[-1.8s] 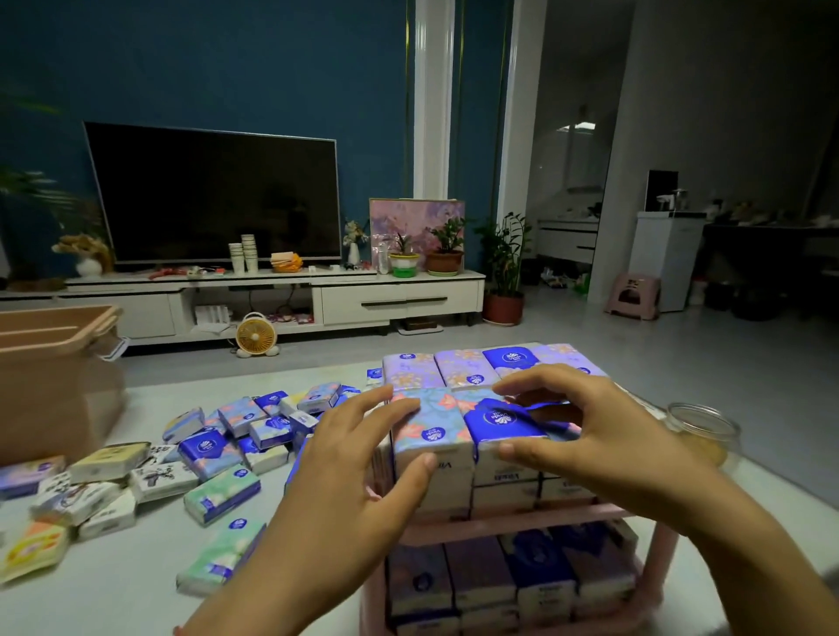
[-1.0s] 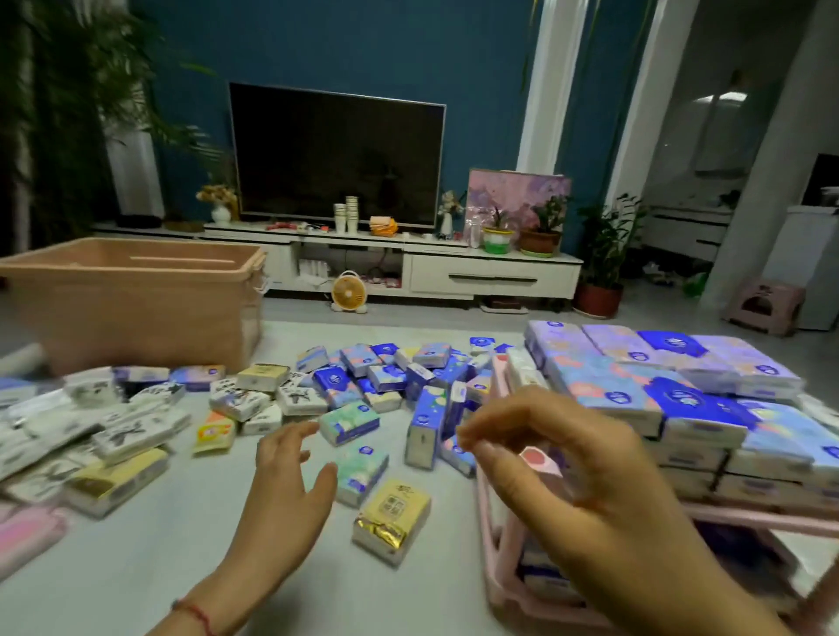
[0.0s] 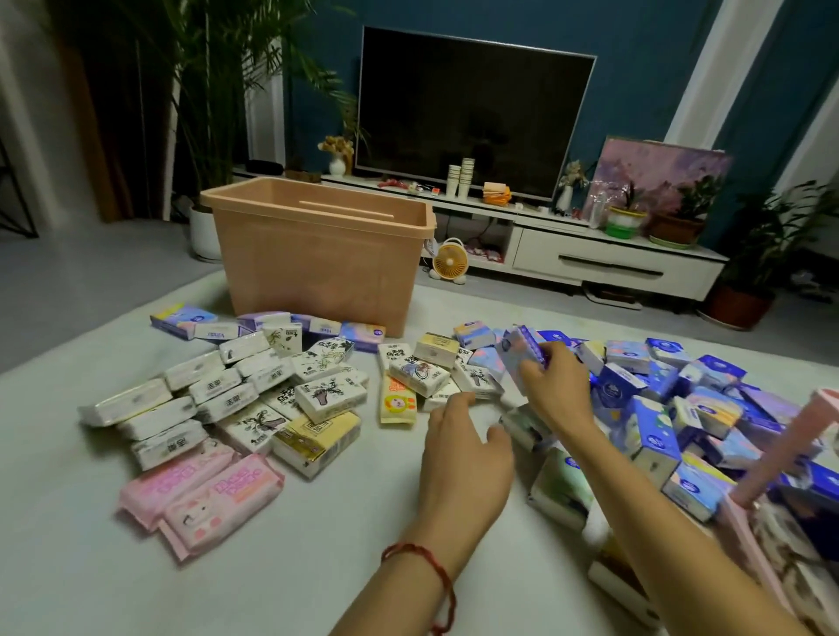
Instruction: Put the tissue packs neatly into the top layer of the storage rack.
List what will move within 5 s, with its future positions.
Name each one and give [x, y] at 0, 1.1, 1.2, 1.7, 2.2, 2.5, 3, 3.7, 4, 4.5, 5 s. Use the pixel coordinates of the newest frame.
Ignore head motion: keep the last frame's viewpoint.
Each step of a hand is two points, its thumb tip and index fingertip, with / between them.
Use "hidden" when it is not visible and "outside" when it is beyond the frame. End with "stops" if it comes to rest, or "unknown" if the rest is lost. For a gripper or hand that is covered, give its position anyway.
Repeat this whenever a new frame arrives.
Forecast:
blue tissue pack with white flowers: [522, 354] [582, 343] [665, 344] outside outside outside stops
light blue tissue pack with pink flowers: hidden [500, 389] [536, 391] outside outside outside outside outside stops
left hand: [496, 407]/[476, 377] [517, 385]/[535, 388] [577, 390]/[600, 398] outside outside unknown
right hand: [527, 362]/[523, 363] [606, 342]/[602, 314] [721, 364]/[719, 312] outside unknown

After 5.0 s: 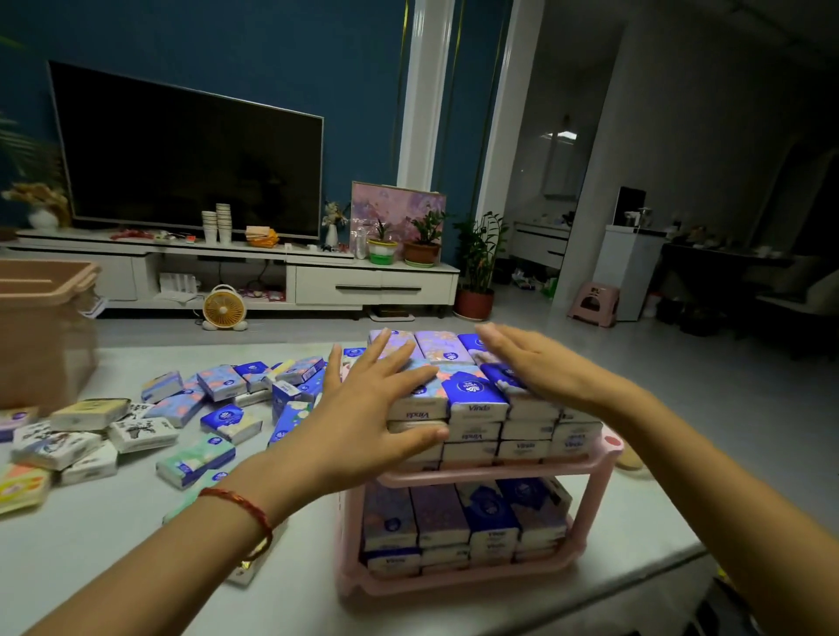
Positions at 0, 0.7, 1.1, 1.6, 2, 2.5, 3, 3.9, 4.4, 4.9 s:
blue tissue pack with orange patch: hidden hidden hidden [271, 401] [115, 437] [96, 441] [355, 316] [404, 333] stops
blue and pale yellow tissue pack: [231, 422] [231, 422] [231, 422] [231, 422] [217, 412] [198, 398] [462, 301] [453, 333] stops
large blue tissue pack: [288, 426] [288, 426] [288, 426] [288, 426] [288, 426] [288, 426] [288, 426] [288, 426] [288, 426] [273, 439]
left hand: [453, 433]/[446, 353] [422, 307]/[398, 317] [149, 504]/[165, 485] [171, 485]/[187, 452] [107, 431]/[96, 408] [100, 436]/[108, 448] [336, 317]/[325, 287] [354, 299]/[353, 300] [186, 482]/[202, 475] [196, 433]/[212, 429]
right hand: [477, 332]/[465, 327] [467, 325]/[467, 309] [160, 463]/[161, 446] [272, 404]/[280, 377] [125, 411]/[106, 409] [207, 406]/[216, 407] [458, 288]/[474, 288] [455, 286]/[460, 275] [193, 498]/[185, 482] [281, 405]/[295, 403]

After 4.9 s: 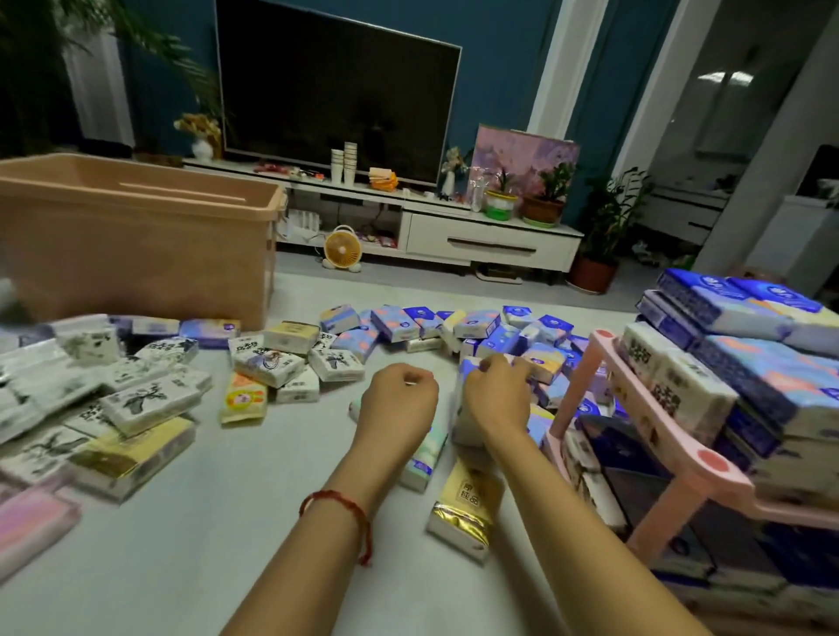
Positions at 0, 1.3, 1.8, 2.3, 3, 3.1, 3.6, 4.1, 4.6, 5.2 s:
pastel blue, pink and yellow tissue pack: [537, 425] [472, 446] outside outside outside outside outside stops
yellow floral tissue pack: hidden [469, 390] [749, 234] [805, 237] outside outside outside outside stops
large blue tissue pack: [469, 400] [415, 429] stops
left hand: [422, 384]/[439, 383] [468, 426]/[452, 397] [695, 388]/[612, 214] [730, 296]/[799, 211] outside outside/[836, 285] outside/[794, 236] outside/[821, 268] outside/[801, 273] outside/[812, 260]
right hand: [482, 365]/[488, 364] [456, 445]/[461, 391] [760, 352]/[775, 243] outside outside outside outside outside outside outside

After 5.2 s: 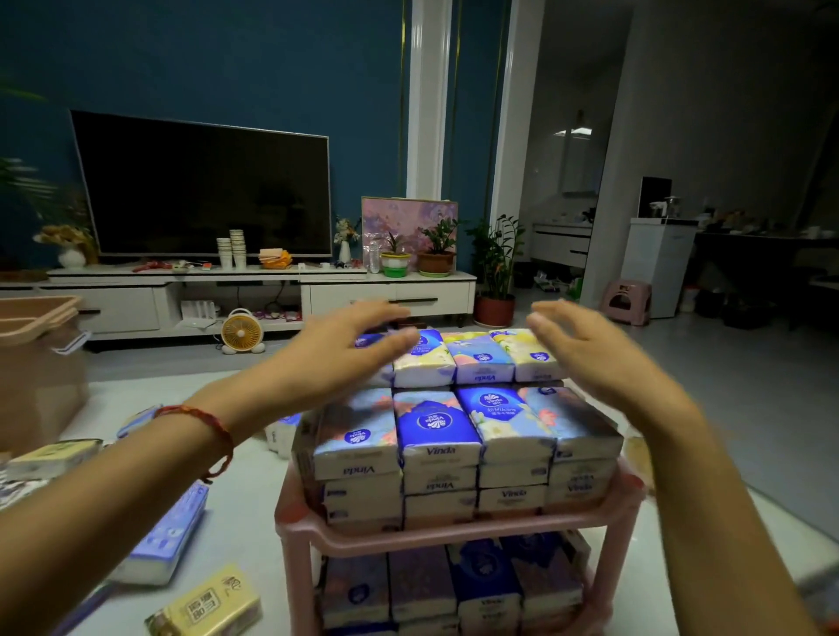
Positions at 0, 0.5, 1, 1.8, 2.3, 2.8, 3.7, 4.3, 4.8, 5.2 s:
blue and pale yellow tissue pack: hidden hidden hidden hidden hidden hidden [35, 455] [352, 401] [358, 404] [350, 404]
light blue tissue pack with pink flowers: hidden hidden hidden hidden hidden hidden [164, 467] [449, 412] [441, 402] [441, 405]
left hand: [428, 338]/[422, 309] [409, 504]/[386, 398] [388, 429]/[368, 347] [448, 349]/[438, 331] [136, 545]/[158, 524] [83, 498]/[108, 460] [20, 502]/[14, 384] [325, 466]/[369, 394] [363, 456]/[385, 388] [315, 325]/[298, 316]
right hand: [530, 315]/[522, 316] [548, 404]/[542, 376] [540, 390]/[534, 367] [454, 348]/[440, 332] outside/[5, 517] [235, 430]/[249, 377] outside/[59, 425] [429, 464]/[409, 390] [430, 432]/[406, 404] [556, 325]/[552, 303]

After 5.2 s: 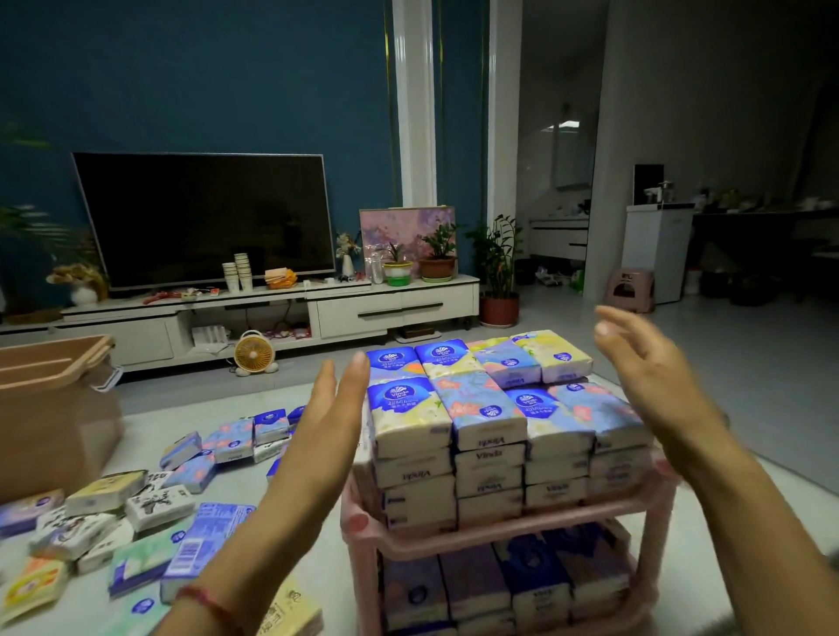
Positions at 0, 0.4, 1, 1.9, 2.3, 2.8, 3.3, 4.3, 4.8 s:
blue and lilac tissue pack: hidden hidden [174, 454] [39, 523] [45, 537] [24, 497] [261, 396] [650, 369] [610, 393]
light blue tissue pack with pink flowers: [232, 438] [232, 438] [232, 438] [232, 438] [228, 444] [132, 421] [502, 327] [563, 400] [547, 404]
left hand: [366, 346]/[341, 337] [366, 336]/[380, 363] [130, 577]/[143, 548] [49, 509]/[70, 509] [82, 511]/[77, 507] [44, 472]/[64, 462] [258, 363]/[280, 369] [594, 354]/[580, 342] [558, 365]/[549, 332]
right hand: [584, 325]/[576, 304] [577, 332]/[558, 334] [187, 568]/[160, 565] [109, 514]/[113, 494] [222, 458]/[220, 417] [120, 456]/[132, 405] [477, 434]/[485, 299] [667, 332]/[663, 334] [625, 354]/[618, 369]

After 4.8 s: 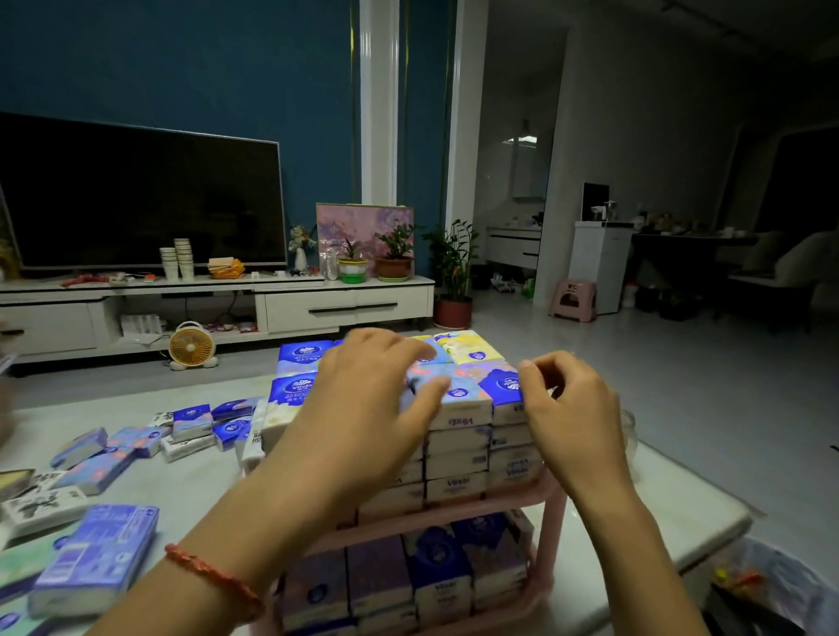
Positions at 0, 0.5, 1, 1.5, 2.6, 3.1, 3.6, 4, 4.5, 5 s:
blue tissue pack with orange patch: [193, 420] [193, 420] [193, 420] [193, 420] [193, 420] [170, 435] [66, 573] outside [259, 330] [307, 347]
dark blue tissue pack with pastel end: hidden hidden hidden hidden hidden hidden [116, 517] [44, 478] [364, 307] [356, 341]
left hand: [453, 361]/[452, 330] [305, 318]/[330, 363] [391, 336]/[367, 318] [398, 363]/[376, 348] [41, 455]/[59, 436] [69, 455]/[80, 440] [68, 565]/[71, 543] outside [229, 308]/[230, 301] [285, 317]/[291, 324]
right hand: [528, 354]/[522, 368] [475, 325]/[462, 350] [394, 344]/[401, 317] [396, 364]/[388, 346] [182, 426]/[203, 388] [144, 438]/[190, 434] [117, 518]/[132, 503] [22, 511]/[60, 464] [340, 320]/[374, 304] [349, 341]/[352, 316]

